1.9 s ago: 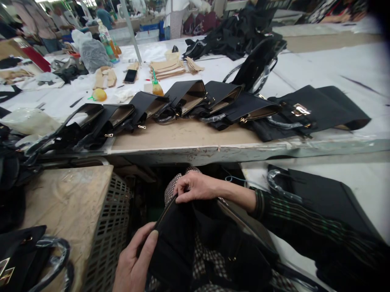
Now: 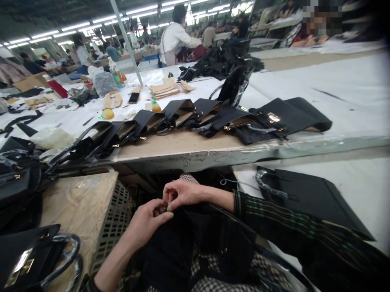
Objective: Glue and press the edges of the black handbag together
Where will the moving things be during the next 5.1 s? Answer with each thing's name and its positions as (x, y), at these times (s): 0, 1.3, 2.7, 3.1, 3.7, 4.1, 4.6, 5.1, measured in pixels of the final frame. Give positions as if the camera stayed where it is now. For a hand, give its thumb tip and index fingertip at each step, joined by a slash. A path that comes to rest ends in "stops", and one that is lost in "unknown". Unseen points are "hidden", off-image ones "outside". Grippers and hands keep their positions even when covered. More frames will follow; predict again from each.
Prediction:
black handbag with gold hardware: (198, 237) (207, 228) (212, 227) (207, 230) (206, 232) (199, 225) (199, 228) (201, 230)
left hand: (171, 214)/(170, 211) (187, 213)/(190, 199) (193, 201)/(187, 204) (194, 201)/(187, 205) (192, 202)/(181, 200) (178, 205)/(180, 201) (180, 200)/(183, 201) (183, 201)/(179, 212)
right hand: (169, 214)/(165, 203) (233, 217)/(222, 206) (226, 210)/(227, 214) (201, 208)/(212, 212) (200, 208)/(211, 211) (197, 198)/(197, 202) (182, 204)/(185, 207) (184, 204)/(189, 207)

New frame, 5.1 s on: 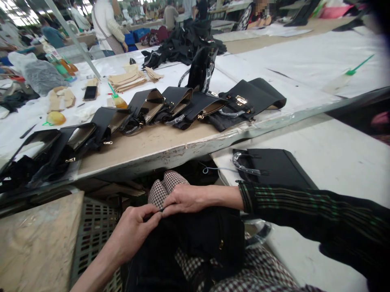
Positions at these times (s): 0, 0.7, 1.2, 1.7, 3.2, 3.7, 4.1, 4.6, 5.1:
black handbag with gold hardware: (188, 241) (186, 242) (190, 250) (190, 250) (194, 252) (197, 254) (197, 265) (205, 274) (178, 187)
left hand: (163, 213)/(161, 225) (152, 220)/(154, 234) (157, 228)/(160, 231) (155, 259)/(166, 225) (160, 262)/(162, 268) (157, 251)/(160, 259) (163, 262)/(164, 276) (164, 237)/(163, 255) (131, 228)/(100, 211)
right hand: (165, 216)/(172, 217) (169, 213)/(176, 217) (166, 230)/(166, 226) (172, 230)/(167, 230) (184, 228)/(193, 225) (186, 223)/(191, 225) (169, 258)/(173, 251) (180, 257)/(178, 245) (206, 162)/(196, 155)

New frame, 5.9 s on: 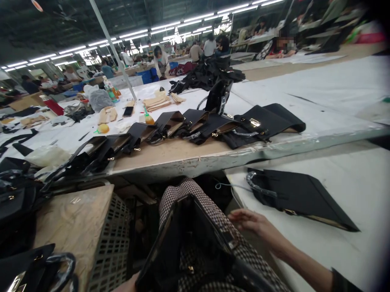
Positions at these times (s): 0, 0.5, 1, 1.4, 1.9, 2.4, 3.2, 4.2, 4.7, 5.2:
black handbag with gold hardware: (181, 219) (175, 242) (163, 240) (162, 236) (163, 244) (161, 244) (163, 240) (164, 239) (167, 240) (167, 243)
right hand: (239, 219)/(232, 212) (170, 218)/(163, 212) (152, 214)/(155, 212) (153, 211)/(157, 209) (155, 212)/(158, 212) (159, 218)/(163, 215) (163, 217)/(166, 214) (161, 214)/(165, 213) (159, 211)/(163, 210) (159, 211)/(160, 210)

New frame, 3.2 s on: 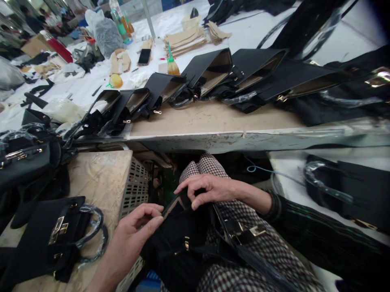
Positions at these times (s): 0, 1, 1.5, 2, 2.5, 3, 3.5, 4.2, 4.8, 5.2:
black handbag with gold hardware: (195, 239) (197, 240) (198, 236) (196, 236) (193, 242) (194, 241) (194, 244) (197, 244) (207, 246) (221, 260)
left hand: (160, 217)/(160, 221) (166, 195)/(172, 192) (164, 234)/(161, 226) unknown
right hand: (195, 210)/(199, 206) (192, 206)/(196, 203) (187, 198)/(192, 196) (186, 195)/(187, 194) (184, 197)/(187, 198) (184, 199)/(187, 199) (181, 201)/(175, 200) (183, 198)/(181, 194) (259, 260)/(240, 227) (278, 260)/(252, 245)

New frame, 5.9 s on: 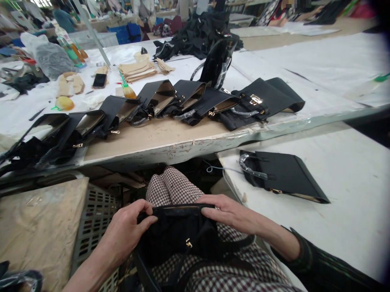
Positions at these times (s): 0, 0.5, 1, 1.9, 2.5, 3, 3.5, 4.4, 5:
left hand: (155, 216)/(150, 217) (157, 212)/(149, 221) (157, 211)/(147, 217) (156, 227)/(145, 238) (155, 211)/(148, 219) (156, 211)/(148, 217) (156, 209)/(149, 217) (157, 209)/(150, 216) (156, 211)/(147, 219)
right hand: (203, 210)/(199, 217) (202, 209)/(200, 217) (203, 211)/(197, 212) (196, 220)/(197, 218) (196, 212)/(193, 202) (196, 208)/(192, 210) (189, 209)/(194, 212) (172, 211)/(185, 212) (165, 211)/(174, 214)

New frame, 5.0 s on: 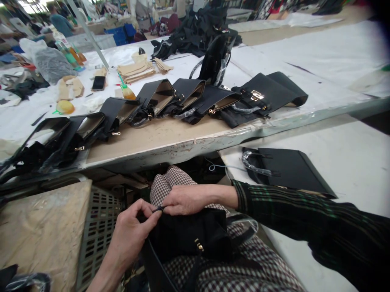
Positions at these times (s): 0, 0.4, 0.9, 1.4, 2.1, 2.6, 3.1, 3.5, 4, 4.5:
black handbag with gold hardware: (186, 237) (198, 234) (189, 229) (188, 228) (193, 234) (197, 245) (194, 249) (180, 256) (184, 241) (176, 242)
left hand: (159, 212)/(150, 220) (173, 205)/(164, 205) (162, 220)/(161, 218) (160, 213)/(162, 213) (158, 214)/(163, 223) (155, 220)/(145, 238) (159, 229)/(150, 246) (150, 248)/(155, 226) (155, 223)/(157, 218) (151, 233)/(148, 223)
right hand: (168, 212)/(177, 214) (177, 210)/(182, 212) (174, 207)/(166, 208) (169, 213)/(163, 211) (172, 209)/(169, 217) (193, 218)/(200, 220) (169, 229)/(159, 221) (158, 211)/(161, 209) (156, 211)/(151, 210) (152, 210)/(149, 208)

